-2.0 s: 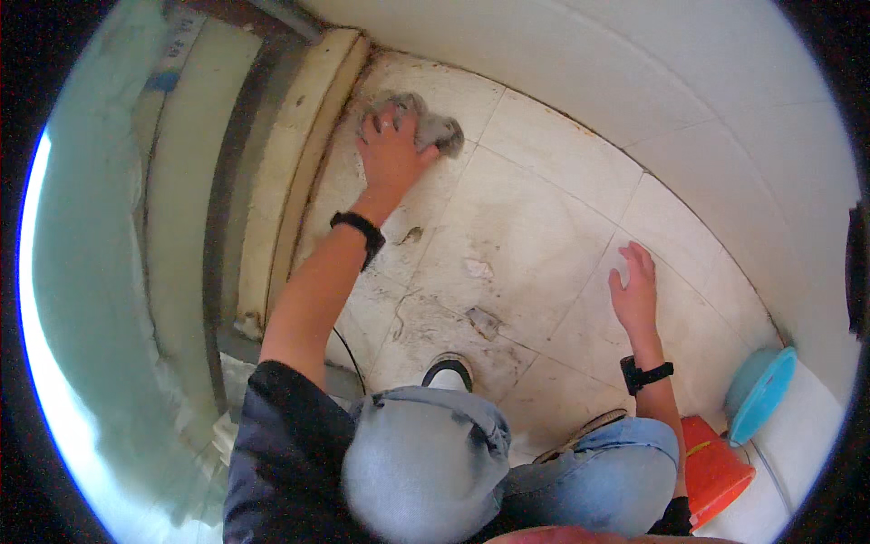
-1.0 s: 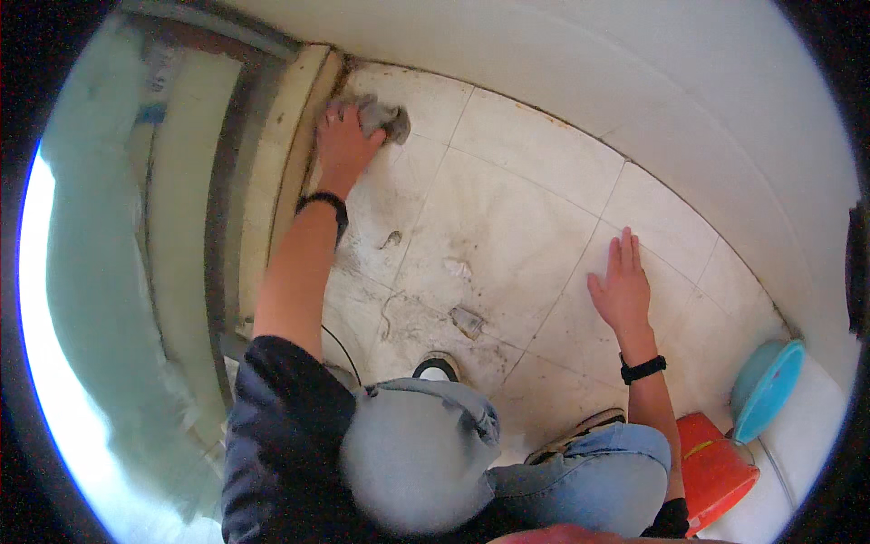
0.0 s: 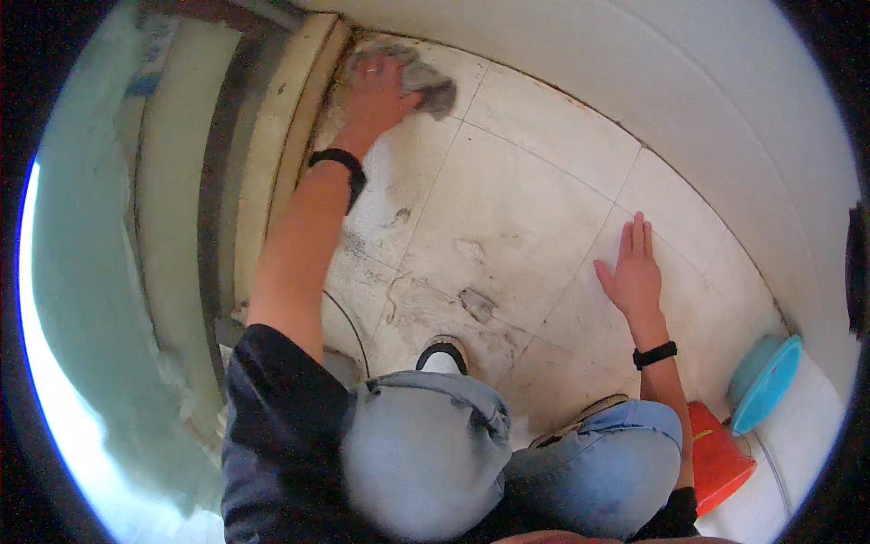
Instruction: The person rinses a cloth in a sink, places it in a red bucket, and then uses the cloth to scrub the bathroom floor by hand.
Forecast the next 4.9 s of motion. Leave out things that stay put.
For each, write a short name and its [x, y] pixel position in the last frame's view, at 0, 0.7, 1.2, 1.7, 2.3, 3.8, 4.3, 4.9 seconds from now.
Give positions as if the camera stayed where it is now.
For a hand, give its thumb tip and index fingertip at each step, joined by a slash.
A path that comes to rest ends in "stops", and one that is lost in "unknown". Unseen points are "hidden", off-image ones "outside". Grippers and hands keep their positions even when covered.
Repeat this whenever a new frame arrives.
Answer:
gray cloth: [408, 79] [356, 231] [405, 151] [627, 232] [656, 256] [612, 284] [648, 298] [679, 294]
left hand: [414, 98]/[398, 66] [365, 253]/[323, 237] [408, 141]/[370, 124] [620, 254]/[630, 232] [579, 255]/[605, 231] [543, 249]/[561, 231] [584, 290]/[616, 279] [568, 193]/[575, 180]
right hand: [604, 263]/[633, 224] [605, 262]/[631, 223] [609, 266]/[629, 226] [627, 271]/[649, 238] [688, 284]/[689, 268] [655, 297]/[655, 282] [703, 307]/[700, 300] [762, 336]/[770, 331]

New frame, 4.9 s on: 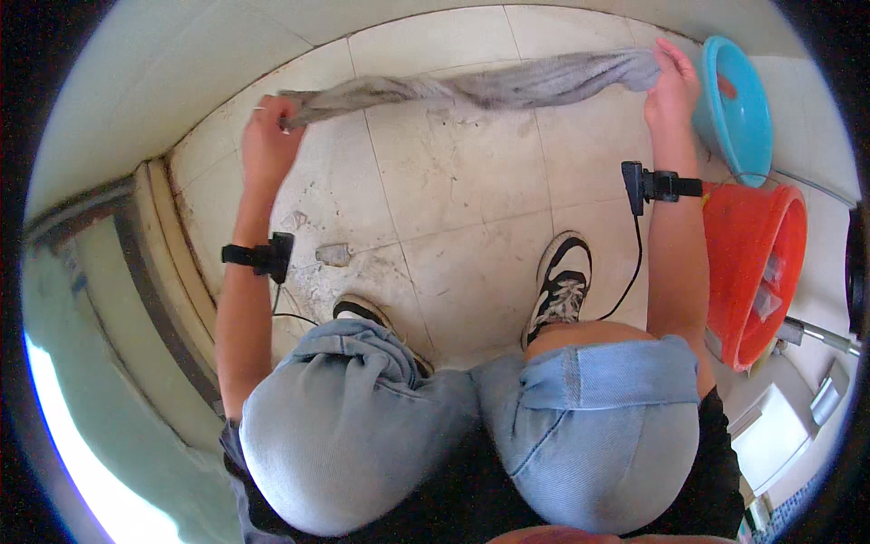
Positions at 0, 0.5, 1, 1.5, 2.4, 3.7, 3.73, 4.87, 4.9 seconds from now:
gray cloth: [469, 90] [416, 75] [384, 87] [312, 92] [244, 152] [246, 175] [247, 174] [248, 164] [249, 164]
left hand: [299, 125]/[288, 114] [241, 150]/[243, 139] [342, 121]/[298, 106] [283, 111]/[253, 92] [223, 220]/[199, 216] [232, 208]/[210, 199] [229, 199]/[208, 190] [214, 176]/[188, 176] [214, 171]/[188, 171]
right hand: [652, 48]/[656, 37] [574, 47]/[572, 35] [488, 110]/[483, 77] [376, 108]/[376, 79] [261, 173]/[258, 144] [263, 192]/[250, 157] [264, 192]/[251, 157] [260, 197]/[246, 157] [260, 198]/[246, 157]

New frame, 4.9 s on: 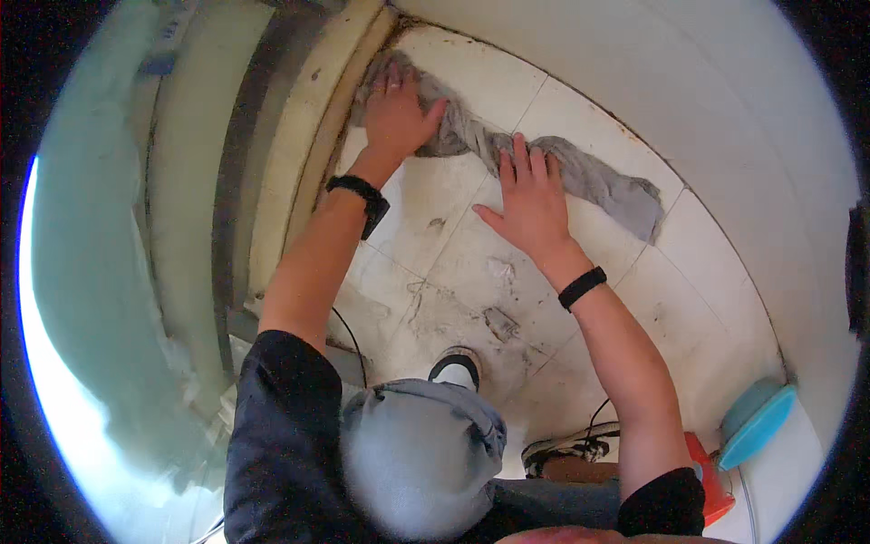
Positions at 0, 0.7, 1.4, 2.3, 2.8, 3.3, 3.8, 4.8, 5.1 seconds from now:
gray cloth: [496, 151] [488, 162] [464, 200] [454, 206] [459, 205] [482, 187] [556, 247] [490, 223] [520, 234]
left hand: [442, 99]/[410, 62] [382, 172]/[353, 145] [385, 186]/[364, 146] [381, 234]/[354, 204] [390, 241]/[364, 210] [485, 124]/[487, 86] [578, 274]/[592, 234] [376, 259]/[357, 252] [407, 284]/[394, 270]
right hand: [484, 205]/[510, 152] [488, 221]/[500, 173] [468, 257]/[470, 213] [463, 254]/[470, 211] [465, 258]/[469, 213] [470, 257]/[471, 220] [543, 341]/[532, 311] [589, 210]/[562, 193] [617, 237]/[590, 222]

